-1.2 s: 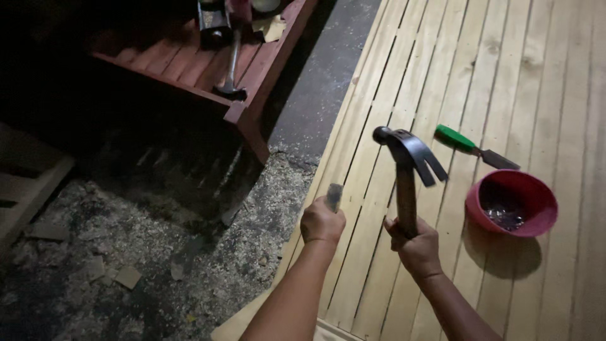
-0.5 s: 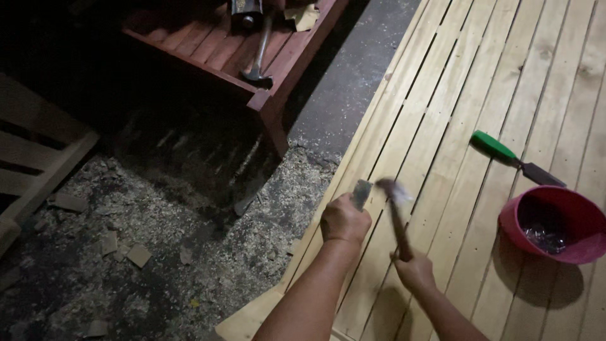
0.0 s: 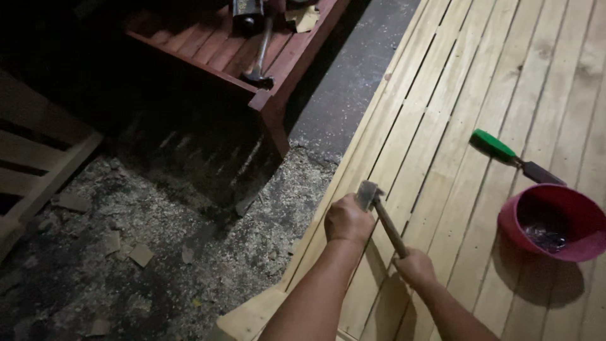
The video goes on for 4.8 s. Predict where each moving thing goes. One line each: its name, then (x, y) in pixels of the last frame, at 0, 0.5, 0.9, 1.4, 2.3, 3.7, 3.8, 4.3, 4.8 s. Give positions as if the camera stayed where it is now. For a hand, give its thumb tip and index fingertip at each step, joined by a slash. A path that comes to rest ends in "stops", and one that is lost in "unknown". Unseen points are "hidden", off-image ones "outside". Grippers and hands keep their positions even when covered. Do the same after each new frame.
claw hammer with wooden handle: (387, 223) (385, 220) (397, 211) (426, 267) (486, 319) (518, 269) (530, 271) (539, 279) (522, 282)
flat wooden wedge with dark end: (365, 197) (363, 195) (364, 194) (361, 209) (418, 248) (465, 230) (465, 231) (464, 234) (462, 236)
left hand: (363, 207)/(358, 206) (364, 207)/(358, 204) (362, 207)/(357, 203) (373, 217)/(360, 212) (429, 253)/(409, 248) (472, 247)/(464, 245) (472, 245)/(461, 241) (472, 249)/(460, 245) (472, 254)/(460, 248)
right hand: (385, 256)/(393, 258) (384, 252)/(392, 254) (387, 237)/(398, 237) (424, 301)/(439, 308) outside (521, 332)/(528, 335) (518, 330)/(529, 340) (522, 329)/outside (515, 334)/outside

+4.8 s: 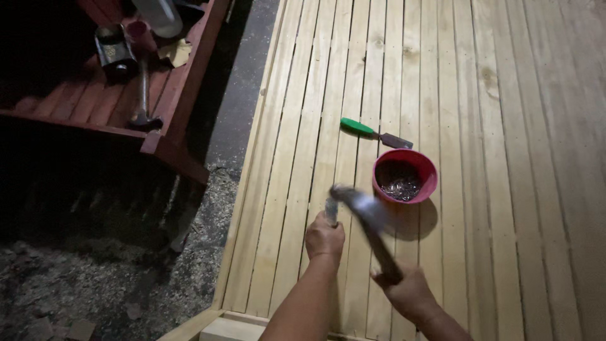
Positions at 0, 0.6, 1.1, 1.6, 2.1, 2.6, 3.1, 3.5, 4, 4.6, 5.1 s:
claw hammer with wooden handle: (371, 232) (374, 226) (361, 239) (364, 229) (347, 218) (346, 220) (343, 218) (381, 243) (373, 271) (407, 292) (368, 280)
flat wooden wedge with dark end: (330, 211) (326, 213) (324, 223) (320, 232) (319, 230) (317, 228) (318, 229) (321, 232) (325, 231) (254, 259) (260, 270)
left hand: (339, 223)/(332, 221) (334, 222)/(326, 221) (334, 223)/(327, 221) (330, 235)/(321, 223) (326, 232)/(319, 222) (326, 233)/(316, 220) (326, 234)/(317, 220) (331, 244)/(323, 230) (333, 240)/(325, 232) (247, 273)/(241, 269) (259, 277)/(252, 277)
right hand: (371, 271)/(382, 277) (377, 270)/(386, 273) (373, 277)/(383, 281) (371, 265)/(383, 268) (350, 239)/(358, 235) (352, 243)/(358, 238) (349, 243)/(356, 242) (382, 273)/(396, 277) (386, 311)/(401, 317) (416, 334)/(428, 336) (353, 292)/(353, 305)

